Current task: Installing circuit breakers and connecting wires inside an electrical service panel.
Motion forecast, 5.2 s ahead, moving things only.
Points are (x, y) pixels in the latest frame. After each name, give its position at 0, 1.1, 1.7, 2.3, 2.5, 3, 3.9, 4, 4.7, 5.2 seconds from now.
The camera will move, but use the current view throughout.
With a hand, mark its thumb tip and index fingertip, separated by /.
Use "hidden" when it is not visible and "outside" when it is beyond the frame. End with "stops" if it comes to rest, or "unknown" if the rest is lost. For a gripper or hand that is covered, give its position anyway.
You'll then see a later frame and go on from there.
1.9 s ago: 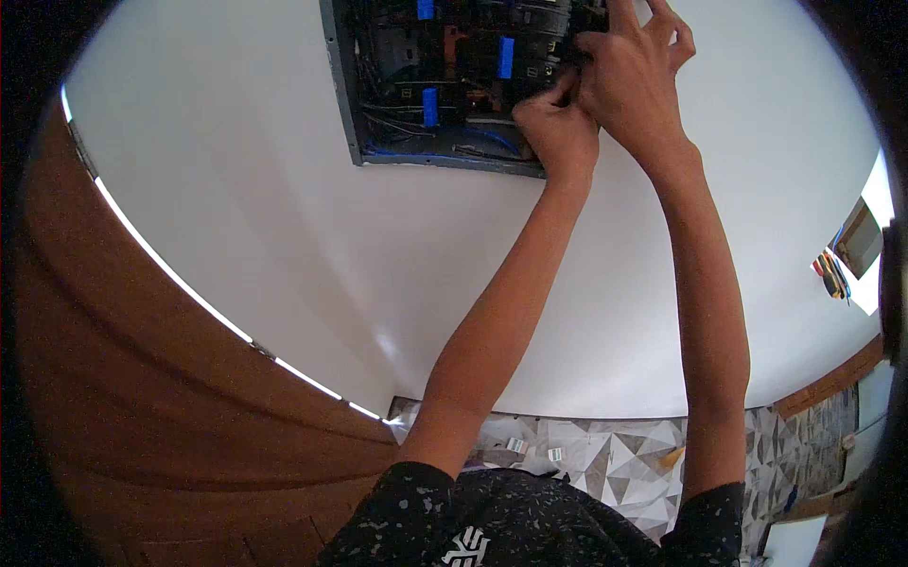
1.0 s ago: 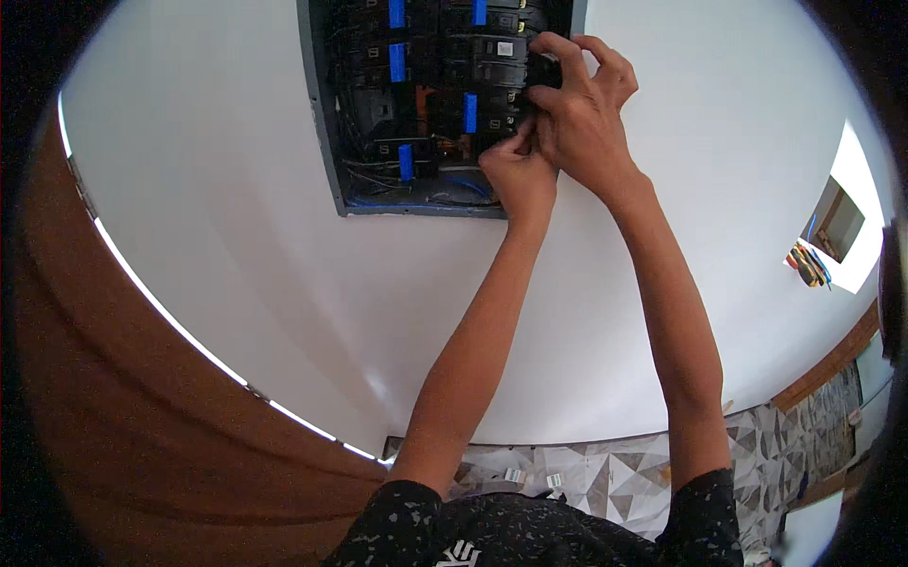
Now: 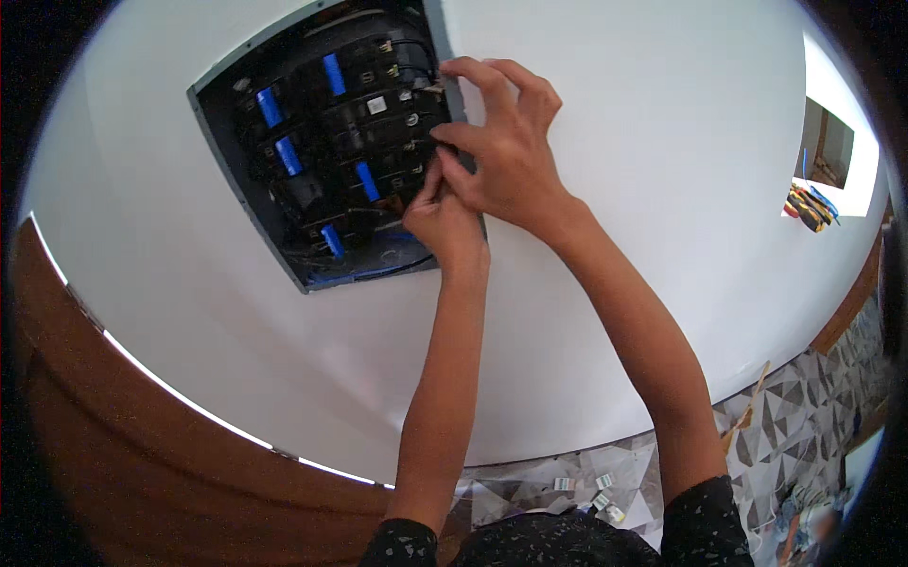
left hand: (452, 158)/(444, 147) (448, 164)/(451, 157) (453, 158)/(450, 147) (457, 162)/(459, 156) (455, 160)/(454, 152) (456, 161)/(459, 158) (467, 164)/(468, 153) (467, 165)/(468, 152) (460, 164)/(461, 152) (462, 159)/(459, 148)
right hand: (445, 157)/(444, 144) (437, 153)/(438, 147) (447, 149)/(448, 149) (443, 153)/(448, 148) (446, 153)/(449, 149) (452, 153)/(446, 146) (400, 151)/(402, 136) (408, 171)/(410, 155) (400, 142)/(410, 125) (409, 152)/(423, 134)

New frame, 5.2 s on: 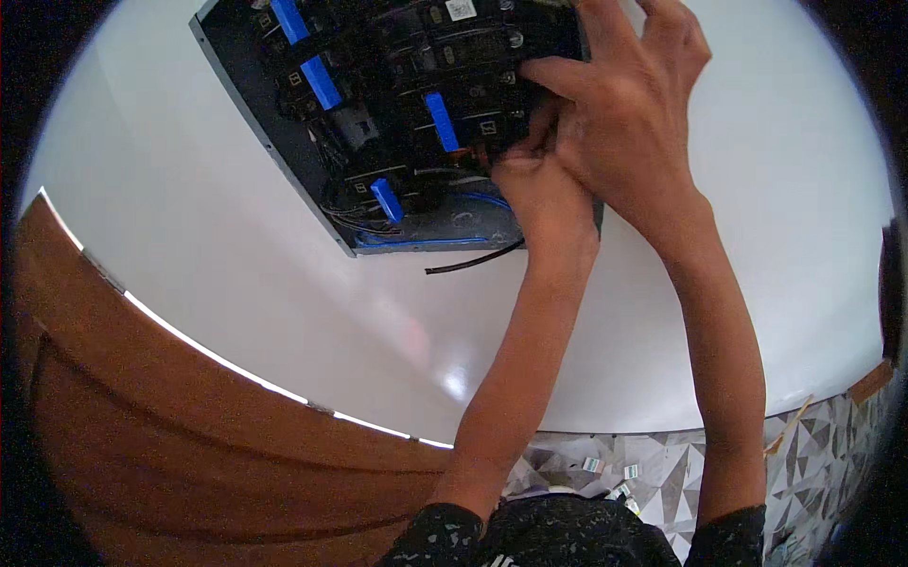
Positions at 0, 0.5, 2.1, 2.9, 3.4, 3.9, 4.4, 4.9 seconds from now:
black insulated wire: (506, 249) (498, 247) (516, 239) (516, 238) (504, 237) (511, 237) (515, 230) (520, 230)
right hand: (511, 83)/(534, 59) (553, 104)/(575, 110) (572, 93)/(568, 79) (709, 179)/(707, 156) (643, 157)/(647, 133) (566, 92)/(572, 87) (571, 93)/(566, 75) (572, 97)/(563, 76)

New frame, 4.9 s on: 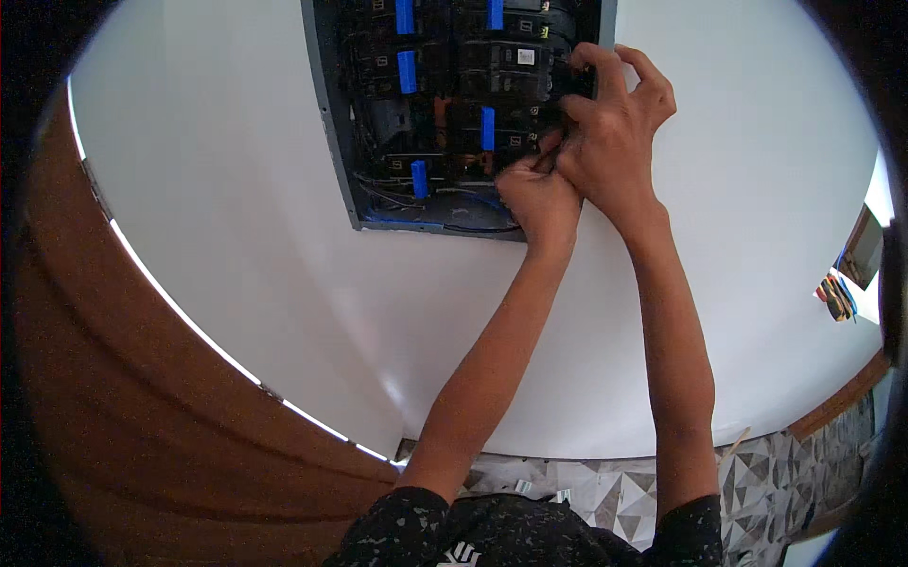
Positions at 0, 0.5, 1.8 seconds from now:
black insulated wire: (508, 230) (506, 227) (471, 232)
left hand: (570, 140)/(567, 132) (564, 136)/(562, 126) (533, 144)/(529, 130)
right hand: (569, 134)/(567, 117) (572, 130)/(568, 116) (591, 540)/(595, 537)

